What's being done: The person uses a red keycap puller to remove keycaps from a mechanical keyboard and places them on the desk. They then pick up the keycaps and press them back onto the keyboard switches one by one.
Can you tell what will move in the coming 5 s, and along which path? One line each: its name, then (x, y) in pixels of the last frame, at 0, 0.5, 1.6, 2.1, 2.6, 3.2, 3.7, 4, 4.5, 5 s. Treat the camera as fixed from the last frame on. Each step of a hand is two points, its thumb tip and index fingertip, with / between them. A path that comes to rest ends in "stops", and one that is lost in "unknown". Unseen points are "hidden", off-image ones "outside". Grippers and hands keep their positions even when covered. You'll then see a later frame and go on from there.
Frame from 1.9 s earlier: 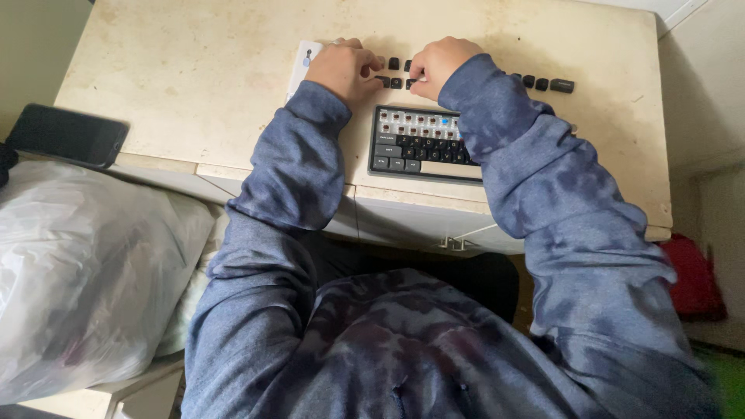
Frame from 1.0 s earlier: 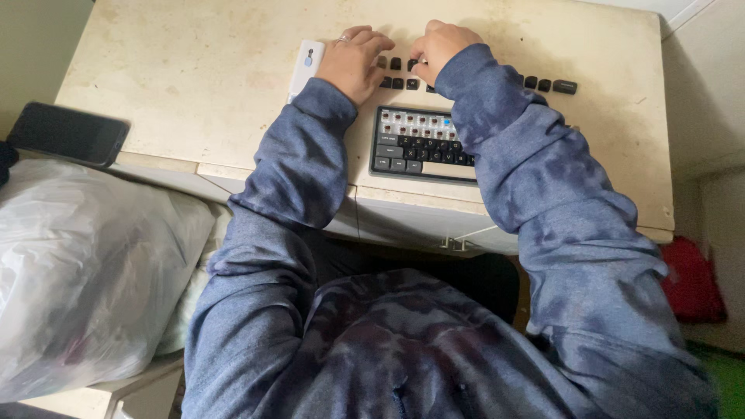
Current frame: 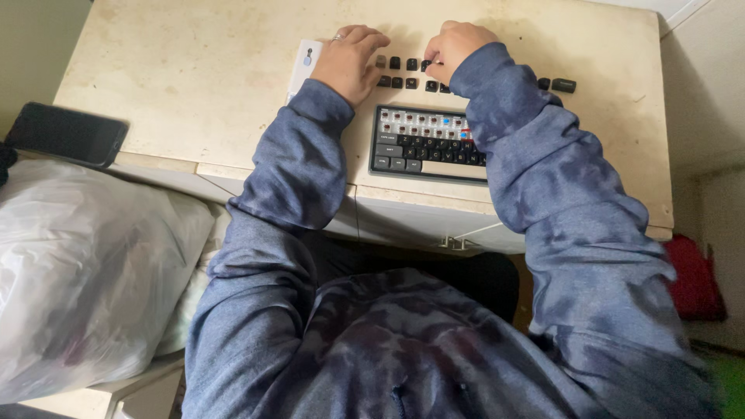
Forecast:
black keycap: (458, 88) (458, 88) (458, 88) (458, 88) (458, 88) (454, 86) (480, 84) stops
black keycap: hidden (471, 90) (471, 90) (471, 90) (471, 90) (472, 87) (474, 83) (503, 87) stops
left hand: (372, 70)/(384, 42) (359, 65)/(374, 34) (356, 67)/(373, 37) (355, 67)/(372, 38) (355, 69)/(372, 39) (357, 68)/(375, 39) (359, 72)/(378, 43) (360, 73)/(379, 43) (361, 73)/(381, 43) (381, 75)/(396, 53)
right hand: (431, 70)/(433, 59) (448, 63)/(445, 53) (431, 83)/(434, 70) (443, 88)/(447, 78) (458, 78)/(458, 68) (459, 87)/(463, 76) (473, 93)/(476, 80) (478, 88)/(479, 77) (488, 98)/(493, 85) (520, 102)/(520, 90)

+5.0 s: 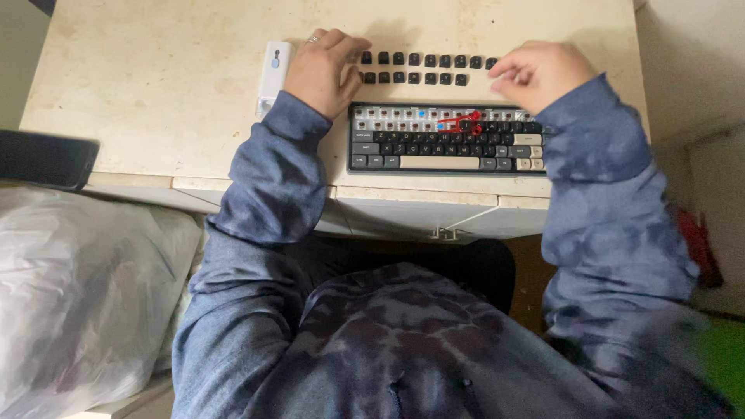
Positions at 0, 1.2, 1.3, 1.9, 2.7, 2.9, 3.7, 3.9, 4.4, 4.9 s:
red keycap puller: (463, 122) (483, 120) (482, 120) (473, 128) (468, 124) (468, 123) (474, 126) (476, 123) (485, 124) (482, 128)
left hand: (351, 70)/(363, 46) (464, 113)/(456, 111) (466, 112)/(459, 111) (441, 131)/(449, 127) (436, 138)/(452, 134) (434, 138)/(454, 132) (435, 134)/(456, 127) (447, 130)/(447, 116) (441, 132)/(437, 117) (450, 136)/(451, 117)
right hand: (493, 87)/(493, 74) (474, 127)/(481, 120) (474, 130)/(481, 116) (483, 129)/(482, 126) (476, 130)/(480, 126) (475, 129)/(480, 125) (483, 126)/(489, 120) (479, 126)/(485, 121) (467, 131)/(470, 124) (463, 134)/(467, 119)

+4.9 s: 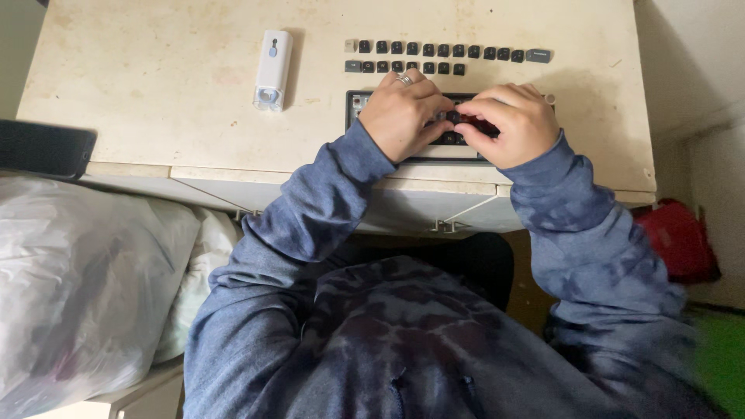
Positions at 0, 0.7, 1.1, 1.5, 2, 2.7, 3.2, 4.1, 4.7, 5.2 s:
black keycap: (453, 118) (475, 72) (469, 69) stops
left hand: (447, 129)/(448, 109) (381, 73)/(373, 75) (373, 66)/(368, 69) (374, 68)/(368, 71) (376, 71)/(371, 75) (458, 133)/(458, 115) (466, 126)/(465, 122) (456, 138)/(460, 121) (457, 141)/(461, 126) (458, 140)/(461, 120)
right hand: (460, 126)/(464, 110) (481, 83)/(486, 68) (475, 79)/(478, 62) (476, 80)/(479, 63) (485, 71)/(489, 58) (487, 128)/(492, 119) (481, 125)/(484, 117) (482, 125)/(489, 115) (483, 123)/(490, 107) (484, 120)/(488, 101)

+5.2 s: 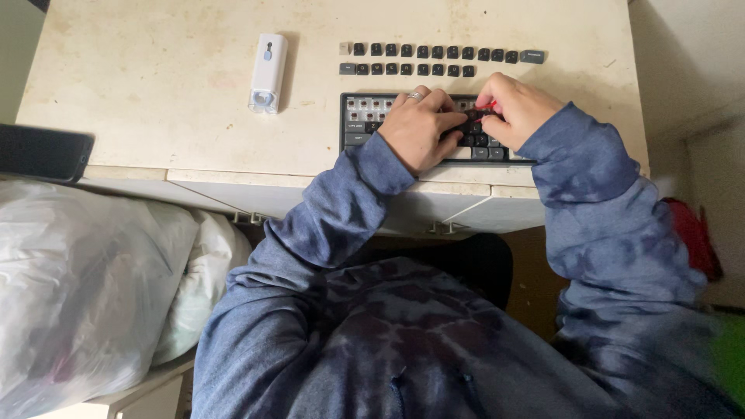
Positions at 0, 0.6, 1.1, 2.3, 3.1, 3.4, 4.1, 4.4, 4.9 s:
red keycap puller: (487, 108) (481, 111) (482, 116) (476, 118) (476, 116) (499, 118) (497, 114) (501, 110) hidden
black keycap: hidden (450, 114) (457, 113) (486, 72) (480, 70) stops
left hand: (457, 139)/(461, 120) (448, 127)/(447, 109) (452, 124)/(452, 104) (396, 75)/(390, 69) (427, 110)/(421, 97) (460, 133)/(463, 110) (473, 119)/(475, 109) (476, 114)/(471, 108) (464, 98)/(458, 92)
right hand: (483, 120)/(487, 101) (471, 125)/(475, 103) (465, 121)/(468, 106) (491, 78)/(492, 63) (485, 128)/(484, 113) (505, 124)/(508, 116) (497, 124)/(512, 120) (505, 122)/(520, 115) (482, 108)/(486, 83)

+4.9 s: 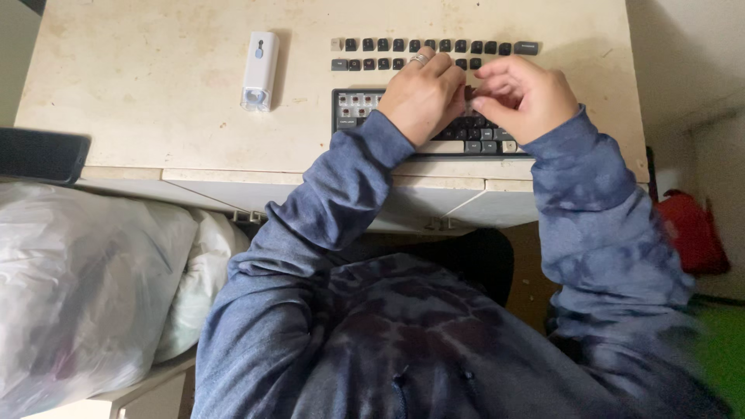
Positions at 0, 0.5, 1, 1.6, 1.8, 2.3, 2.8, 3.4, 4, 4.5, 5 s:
black keycap: (469, 93) (464, 93) (471, 82) (491, 64) stops
left hand: (458, 91)/(452, 85) (460, 104)/(457, 91) (438, 105)/(444, 73) (374, 62)/(363, 53) (374, 63)/(364, 55) (372, 63)/(363, 58) (440, 112)/(435, 101) (475, 109)/(479, 100) (473, 105)/(478, 99) (474, 135)/(478, 101) (490, 121)/(503, 79)
right hand: (477, 101)/(481, 76) (470, 95)/(473, 88) (477, 90)/(482, 74) (497, 67)/(499, 63) (498, 65)/(499, 61) (515, 91)/(514, 82) (503, 119)/(507, 106) (509, 120)/(511, 113) (502, 115)/(506, 95) stops

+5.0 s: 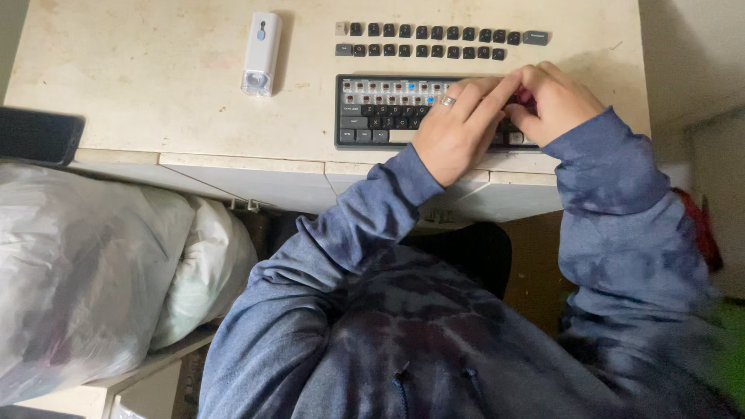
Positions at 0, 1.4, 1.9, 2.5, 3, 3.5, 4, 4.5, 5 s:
red keycap puller: (523, 97) (513, 89) (516, 89) (512, 85) (510, 100) (511, 94) (510, 100) (529, 104) hidden
black keycap: hidden hidden hidden hidden hidden (490, 87) (476, 83) (459, 82) (498, 96)
left hand: (501, 112)/(517, 68) (484, 99)/(495, 87) (492, 91)/(496, 80) (479, 103)/(486, 93) (491, 107)/(491, 93) (488, 95)/(485, 82) (486, 91)/(481, 79) (470, 93)/(465, 80) (494, 103)/(492, 89)
right hand: (512, 110)/(519, 90) (507, 106)/(510, 86) (503, 100)/(516, 74) (506, 89)/(513, 77) (513, 82)/(513, 82) (521, 80)/(522, 74) (499, 114)/(504, 84) (520, 114)/(522, 85) (500, 106)/(508, 59)

